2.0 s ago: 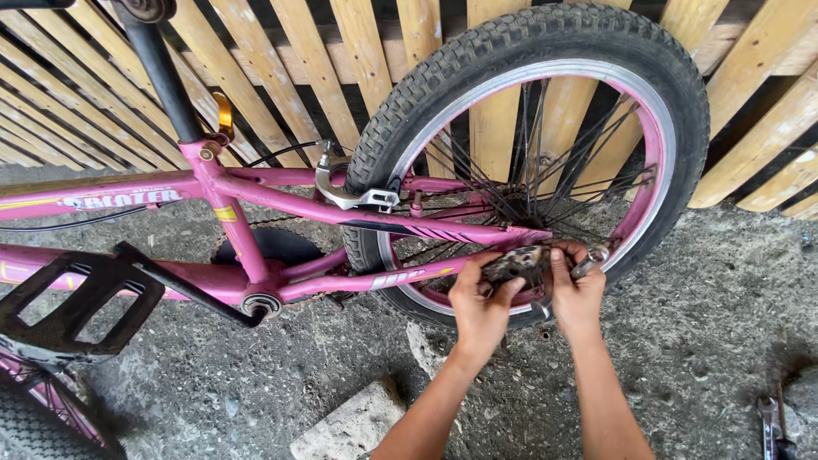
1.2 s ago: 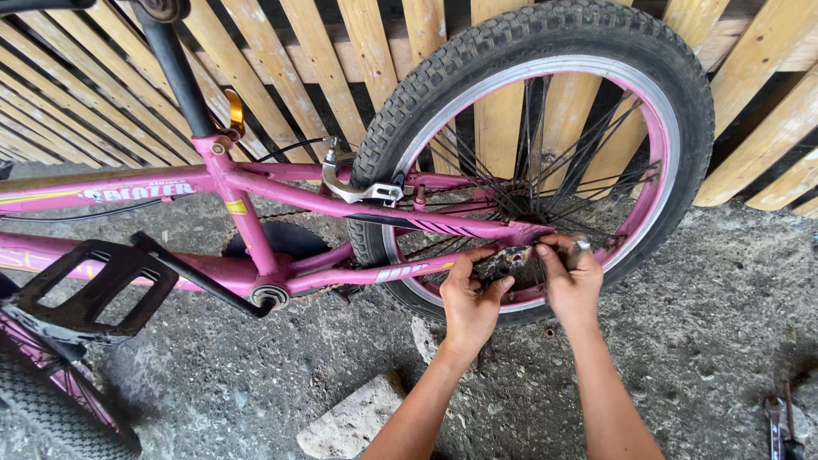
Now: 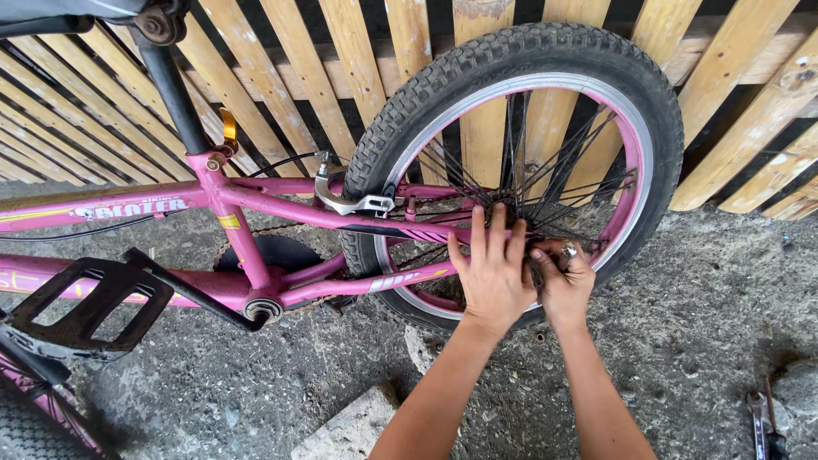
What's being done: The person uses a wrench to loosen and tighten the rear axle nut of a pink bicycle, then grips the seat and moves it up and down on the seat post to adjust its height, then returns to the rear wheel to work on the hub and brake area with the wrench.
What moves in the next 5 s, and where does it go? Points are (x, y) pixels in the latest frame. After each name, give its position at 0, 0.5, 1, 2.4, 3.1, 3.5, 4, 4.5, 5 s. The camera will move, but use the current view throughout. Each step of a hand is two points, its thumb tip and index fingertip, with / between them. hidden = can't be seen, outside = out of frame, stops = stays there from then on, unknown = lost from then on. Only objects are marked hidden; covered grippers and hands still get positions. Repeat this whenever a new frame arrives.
silver combination wrench: (567, 258) (538, 277) (555, 269) (577, 371) (549, 276) (559, 276) (553, 273) (554, 268) (561, 263)
dark metal kickstand: (533, 271) (510, 285) (531, 299) (514, 307) (518, 299) (521, 292) (522, 291) (521, 286) (523, 268)
small axle nut: (539, 336) (539, 336) (539, 336) hidden (530, 260) (529, 259) hidden hidden hidden
left hand: (519, 266)/(515, 228) (517, 267)/(528, 233) (521, 254)/(527, 236) (522, 250)/(521, 251) (516, 260)/(517, 256) (504, 267)/(518, 259) (505, 268)/(526, 254) (507, 261)/(509, 244) (507, 250)/(505, 239)
right hand: (538, 252)/(542, 248) (536, 267)/(533, 250) (539, 262)/(537, 250) (543, 351)/(536, 330) (528, 266)/(538, 256) (528, 265)/(540, 257) (531, 264)/(540, 253) (532, 256)/(541, 250) (531, 257)/(539, 248)

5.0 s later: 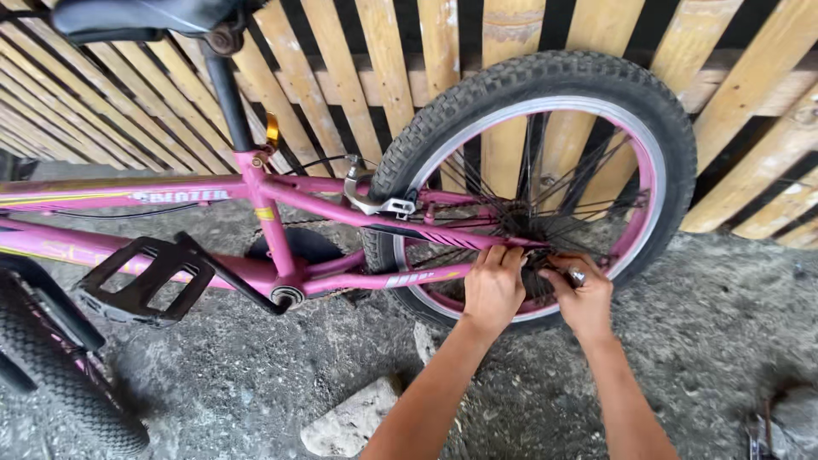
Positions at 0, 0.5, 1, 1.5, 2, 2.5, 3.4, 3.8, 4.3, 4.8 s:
silver combination wrench: (574, 277) (587, 307) (590, 271) (588, 330) (628, 281) (641, 261) (622, 254) (616, 263) (568, 288) (568, 283)
dark metal kickstand: (537, 280) (548, 290) (550, 289) (532, 283) (541, 289) (539, 297) (539, 287) (540, 289) (538, 283) (532, 287)
small axle nut: hidden hidden hidden (557, 251) (557, 251) (567, 265) (562, 260) (561, 263) (562, 260) (565, 256)
left hand: (522, 261)/(521, 250) (545, 297)/(537, 270) (546, 267)/(535, 245) (544, 258)/(530, 241) (551, 269)/(540, 248) (551, 264)/(536, 246) (549, 267)/(542, 237) (540, 263)/(546, 244) (528, 262)/(539, 243) (535, 263)/(515, 228)
right hand: (545, 269)/(553, 261) (561, 294)/(562, 284) (563, 266)/(565, 260) (576, 273)/(574, 279) (584, 275)/(582, 260) (595, 276)/(584, 258) (587, 265)/(573, 247) (580, 265)/(571, 251) (557, 270)/(563, 259) (554, 267)/(552, 270)

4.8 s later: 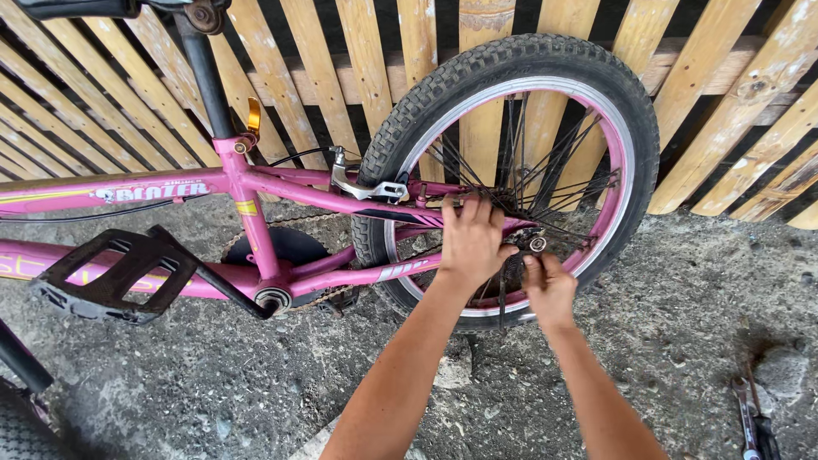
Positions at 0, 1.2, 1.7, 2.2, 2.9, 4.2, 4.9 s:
silver combination wrench: (542, 273) (584, 245) (520, 286) (582, 251) (574, 251) (559, 300) (561, 302)
dark metal kickstand: (510, 276) (510, 273) (512, 267) (512, 277) (509, 274) (526, 268) (533, 271)
left hand: (510, 252)/(489, 220) (514, 249)/(494, 224) (516, 248)/(496, 223) (514, 250)/(497, 222) (513, 252)/(495, 227) (512, 245)/(528, 223) (541, 246)/(540, 234)
right hand: (527, 259)/(526, 263) (543, 253)/(572, 244) (537, 262)/(514, 297) (548, 260)/(582, 274) (538, 251)/(561, 236) (567, 253)/(558, 302) (565, 254)/(556, 303)

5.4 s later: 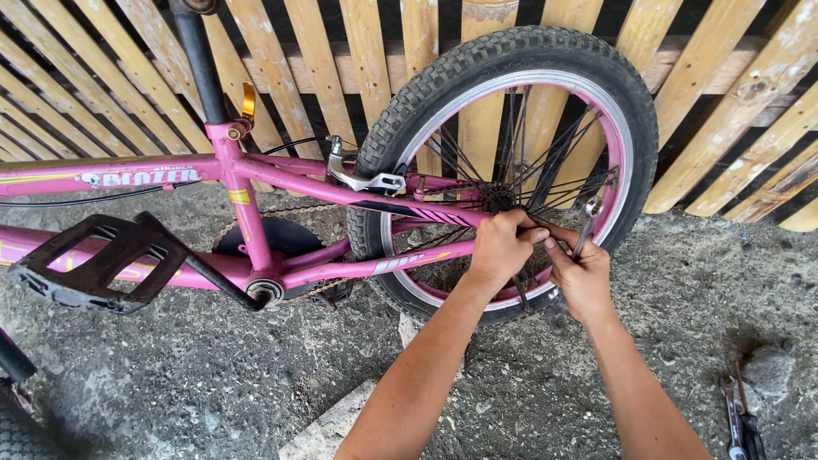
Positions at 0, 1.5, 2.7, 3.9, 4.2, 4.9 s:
silver combination wrench: (578, 245) (540, 236) (552, 246) (601, 221) (580, 235) (572, 250)
dark metal kickstand: (524, 273) (502, 269) stops
left hand: (541, 231)/(532, 227) (500, 240)/(501, 224) stops
right hand: (547, 241)/(543, 227) (528, 239)/(541, 237) (530, 245)/(544, 241) (590, 234)/(579, 232) (571, 233)/(575, 241) (557, 248)/(556, 257)

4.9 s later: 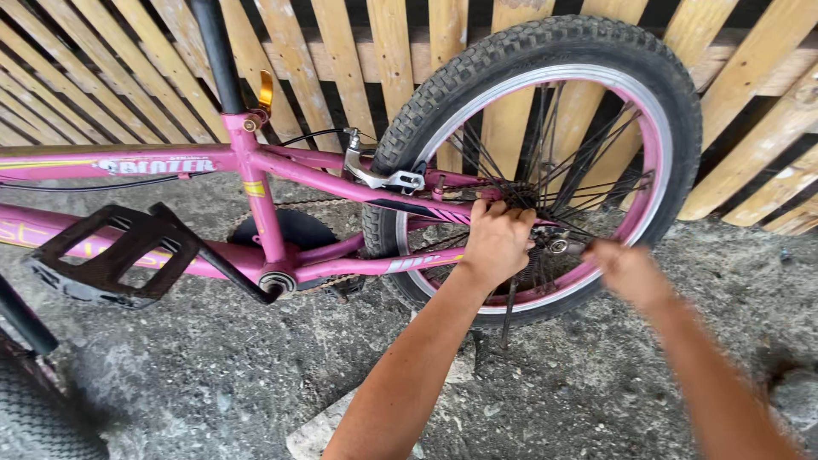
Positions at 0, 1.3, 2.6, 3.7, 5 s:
silver combination wrench: (598, 256) (581, 273) (515, 198) (521, 285) (562, 284)
dark metal kickstand: (521, 276) (526, 274) (545, 277) (545, 277) (504, 281)
left hand: (528, 244)/(526, 224) (532, 243)/(524, 210) (508, 191)/(507, 173) (508, 275)/(511, 270) (520, 240)/(511, 230)
right hand: (582, 253)/(580, 263) (573, 262)/(572, 264) (533, 233)/(535, 230) (530, 277)/(511, 278) (551, 283)/(547, 286)

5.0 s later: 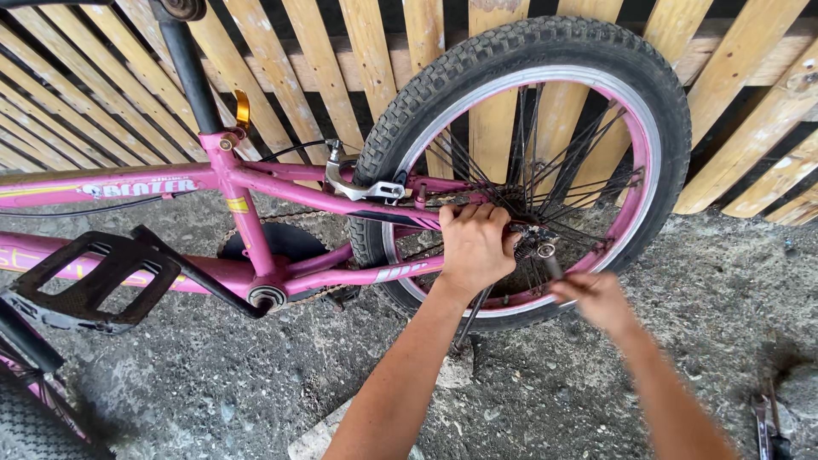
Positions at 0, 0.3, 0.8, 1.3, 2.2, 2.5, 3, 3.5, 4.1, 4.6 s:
silver combination wrench: (560, 281) (522, 286) (602, 249) (602, 204) (600, 218) (572, 271) (555, 312) (565, 325) (578, 265) (589, 254)
dark metal kickstand: (492, 284) (499, 283) (535, 278) stops
small axle nut: (544, 249) (546, 248) (549, 246) hidden hidden (545, 250) (553, 259) (557, 256) (557, 224) (560, 253)
left hand: (512, 240)/(502, 229) (510, 241)/(514, 219) (528, 259)/(542, 241) (539, 260)/(540, 248) (532, 245)/(537, 243) (534, 244)/(540, 234) (517, 253)/(528, 234) (553, 263)/(558, 247) (551, 233)/(552, 217) (552, 250)/(557, 236)
right hand: (548, 280)/(545, 284) (507, 290)/(497, 291) (604, 259)/(608, 250) (612, 212)/(609, 204) (607, 222)/(614, 214) (574, 277)/(571, 281) (558, 318)/(542, 324) (577, 320)/(540, 324) (579, 289)/(590, 273) (562, 268)/(570, 243)

